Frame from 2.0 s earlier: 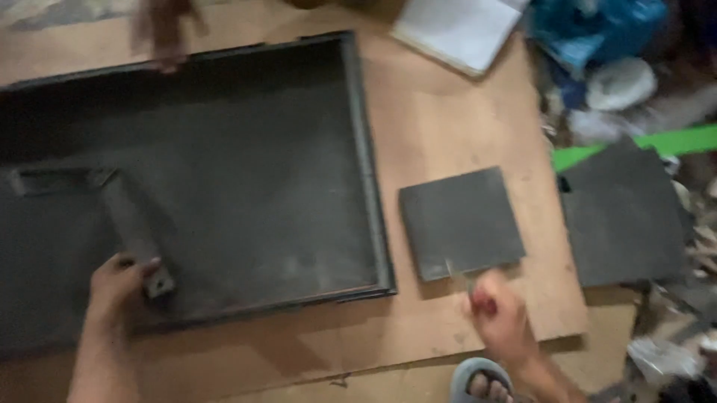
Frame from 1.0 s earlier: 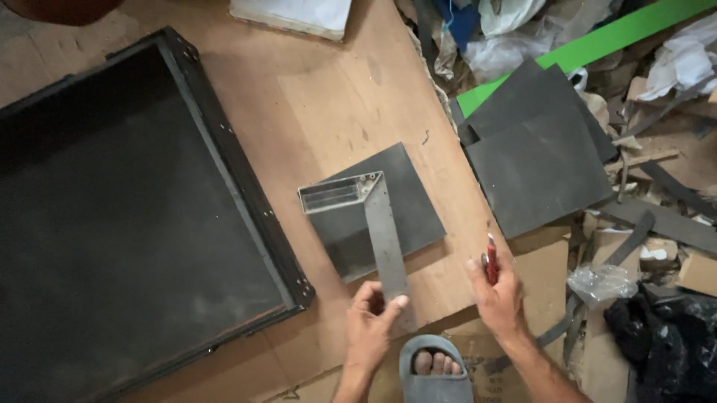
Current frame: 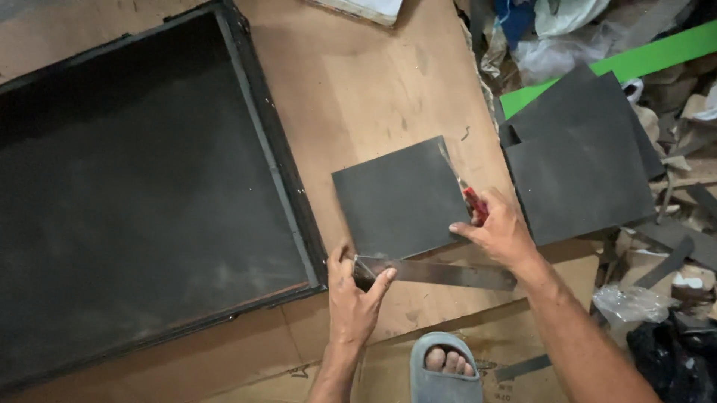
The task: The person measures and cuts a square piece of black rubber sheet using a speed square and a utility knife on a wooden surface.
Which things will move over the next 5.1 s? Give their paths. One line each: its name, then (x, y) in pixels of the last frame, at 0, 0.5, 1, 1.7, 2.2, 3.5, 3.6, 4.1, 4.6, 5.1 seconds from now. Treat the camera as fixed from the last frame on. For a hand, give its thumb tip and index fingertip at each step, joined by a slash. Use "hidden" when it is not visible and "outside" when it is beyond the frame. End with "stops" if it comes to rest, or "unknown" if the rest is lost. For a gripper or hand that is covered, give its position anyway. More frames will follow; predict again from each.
metal try square: (420, 272) (415, 280) (386, 265) (401, 236) (399, 226) (397, 229) (398, 228) stops
red utility knife: (470, 198) (494, 211) (495, 214) (505, 210) (497, 193) stops
square black rubber sheet: (402, 199) (418, 211) (408, 210) (421, 229) (420, 227) (417, 231) stops
large open black case: (118, 201) (105, 209) (119, 204) (190, 188) stops
left hand: (389, 269)/(353, 243) (378, 280)/(348, 294) (340, 274)/(305, 256) (370, 252)/(339, 240) (366, 247)/(345, 244) (363, 243)/(349, 240) (365, 243)/(350, 240) (366, 243)/(351, 240) (364, 242)/(349, 239) (373, 248)/(387, 231)
right hand: (449, 226)/(475, 215) (467, 242)/(485, 219) (483, 235)/(480, 228) (473, 215)/(483, 202) (465, 201)/(477, 202) (459, 203)/(472, 205) (460, 203)/(472, 204) (465, 207)/(471, 204) (463, 206)/(475, 208) (460, 203)/(474, 205)

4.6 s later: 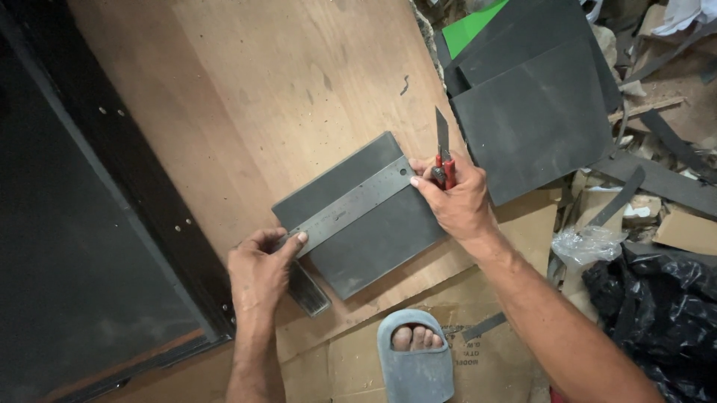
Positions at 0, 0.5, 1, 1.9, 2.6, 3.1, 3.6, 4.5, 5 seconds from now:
red utility knife: (444, 165) (445, 164) (452, 162) (439, 201) (381, 184) (378, 185) (362, 197) (462, 229) (422, 229)
left hand: (304, 237)/(287, 234) (313, 245)/(327, 223) (340, 266)/(334, 220) (344, 258)/(338, 213) (344, 254)/(337, 215) (344, 255)/(337, 215) (342, 251)/(335, 216) (316, 255)/(323, 225) (316, 246)/(303, 221)
right hand: (411, 179)/(424, 181) (407, 176)/(423, 177) (435, 181)/(442, 152) (402, 213)/(407, 165) (342, 208)/(335, 195) (341, 208)/(336, 197) (325, 217)/(336, 204) (449, 233)/(451, 238) (419, 263)/(429, 198)

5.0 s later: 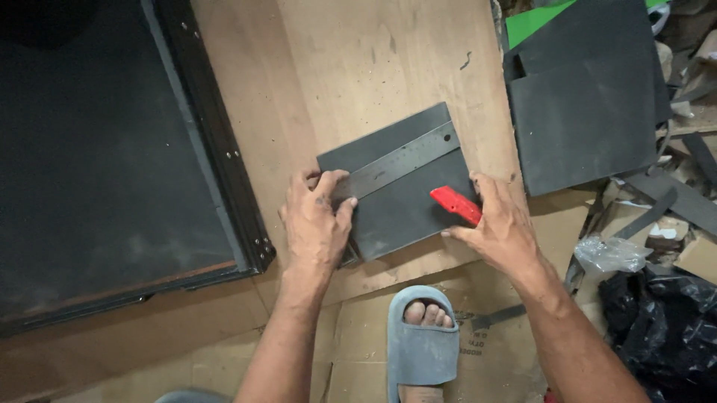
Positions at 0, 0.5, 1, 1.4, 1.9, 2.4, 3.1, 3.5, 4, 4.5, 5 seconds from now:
metal try square: (376, 172) (377, 203) (359, 196) (379, 210) (378, 205) (377, 204) (378, 203) (378, 203) (379, 204) (372, 206) (373, 207)
red utility knife: (457, 205) (477, 190) (484, 172) (464, 160) (459, 150) (458, 153) (466, 157) (466, 162) (502, 127) (439, 162) (430, 163)
square black rubber sheet: (399, 181) (388, 154) (379, 170) stops
left hand: (352, 204)/(344, 177) (351, 239)/(348, 218) (326, 221)/(324, 208) (347, 233)/(345, 223) (349, 228)/(336, 226) (349, 226)/(338, 225) (349, 227)/(338, 224) (348, 224)/(339, 223) (343, 224)/(335, 221) (344, 222)/(338, 226) (344, 222)/(339, 226)
right hand: (448, 237)/(469, 175) (448, 206)/(472, 189) (465, 182)/(464, 174) (444, 179)/(457, 172) (443, 163)/(448, 163) (446, 164)/(449, 163) (458, 180)/(450, 167) (459, 183)/(447, 169) (485, 155)/(475, 137) (383, 187)/(394, 172) (375, 185)/(384, 168)

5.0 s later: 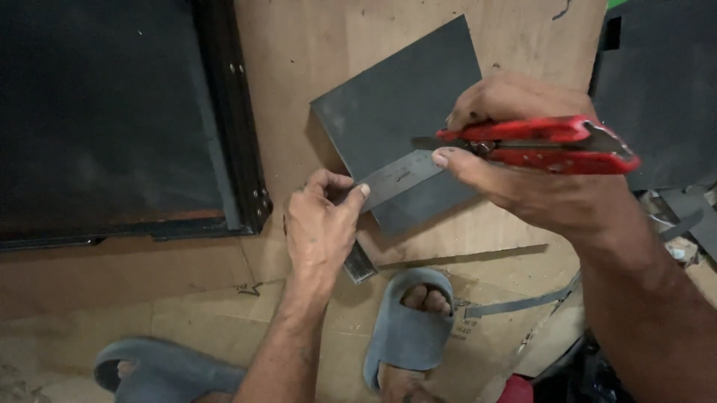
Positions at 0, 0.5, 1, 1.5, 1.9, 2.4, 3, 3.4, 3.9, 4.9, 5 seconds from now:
metal try square: (399, 177) (399, 176) (398, 176) (398, 175) (401, 174) (404, 219) (384, 134) (378, 128) (480, 78) (506, 111) (450, 130)
red utility knife: (527, 144) (511, 147) (510, 144) (492, 154) (619, 168) (469, 236) (436, 224) (423, 221) (518, 219) (545, 237) (502, 241)
left hand: (361, 188)/(351, 191) (361, 188)/(351, 190) (362, 188)/(352, 193) (362, 189)/(352, 192) (361, 188)/(352, 190) (387, 212)/(373, 194) (336, 119)/(343, 39) (332, 99)/(332, 36) (419, 46)/outside (463, 140)/outside (433, 123)/(430, 17)
right hand: (436, 157)/(455, 138) (426, 158)/(441, 142) (426, 156)/(441, 142) (414, 159)/(431, 150) (522, 128)/(546, 131) (467, 240)/(477, 203) (441, 248)/(444, 207) (430, 251)/(434, 203) (488, 236)/(492, 194) (507, 257)/(513, 226) (473, 261)/(475, 256)

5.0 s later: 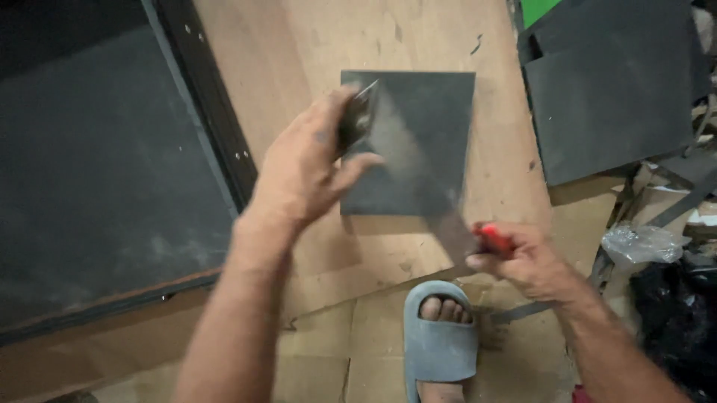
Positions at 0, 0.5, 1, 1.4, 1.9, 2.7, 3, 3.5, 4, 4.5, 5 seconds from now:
metal try square: (409, 159) (360, 192) (368, 164) (332, 138) (329, 115) (382, 219) (390, 254) (392, 291) (392, 193) (395, 130) (395, 125)
red utility knife: (494, 241) (469, 167) (486, 169) (426, 251) (422, 244) (548, 137) (562, 130) (550, 149) (512, 197) (449, 221) (445, 220)
square black rubber sheet: (406, 143) (396, 123) (397, 115) (403, 111) (403, 111) (410, 131) (421, 137) (420, 141) (414, 136) stops
left hand: (380, 159)/(356, 91) (328, 170)/(325, 127) (334, 150)/(315, 109) (284, 94)/(282, 56) (289, 69)/(292, 42) (349, 195)/(344, 162) (354, 219)/(353, 187) (357, 258)/(365, 226) (347, 176)/(345, 142) (356, 110)/(348, 65) (358, 107)/(352, 58)
right hand: (472, 263)/(474, 259) (456, 196)/(472, 134) (467, 184)/(485, 139) (423, 250)/(423, 233) (439, 246)/(417, 224) (499, 159)/(510, 135) (518, 151)/(529, 145) (507, 170)/(515, 154) (478, 211)/(486, 186) (430, 230)/(448, 191) (428, 229)/(445, 191)

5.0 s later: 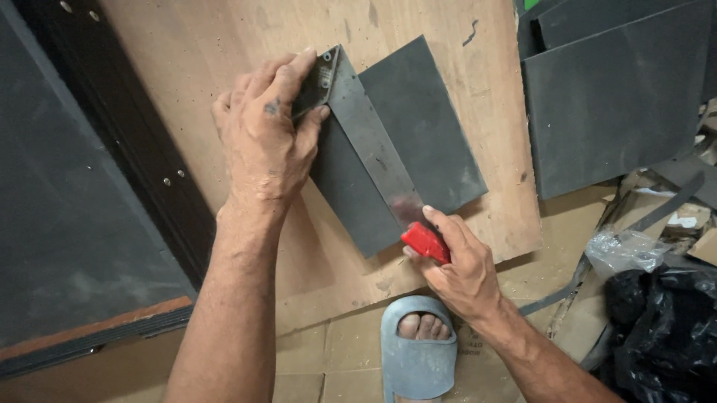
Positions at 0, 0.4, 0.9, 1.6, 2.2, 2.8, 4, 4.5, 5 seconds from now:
metal try square: (369, 137) (366, 140) (366, 189) (326, 249) (328, 242) (330, 244) (338, 240) (340, 235) (349, 226)
red utility knife: (426, 243) (477, 248) (498, 219) (436, 203) (421, 224) (427, 225) (430, 219) (424, 219) (589, 220)
left hand: (321, 115)/(311, 55) (313, 115)/(302, 56) (306, 205)/(260, 139) (292, 280)/(283, 286) (293, 275)/(271, 270) (292, 278)/(276, 275) (304, 275)/(276, 282) (364, 227)/(325, 221) (366, 215)/(333, 212)
right hand: (406, 250)/(426, 211) (464, 248)/(455, 236) (475, 233)/(474, 215) (412, 217)/(425, 204) (445, 226)/(424, 192) (427, 216)/(421, 194) (439, 207)/(423, 187) (438, 212)/(421, 187) (563, 203)/(549, 188)

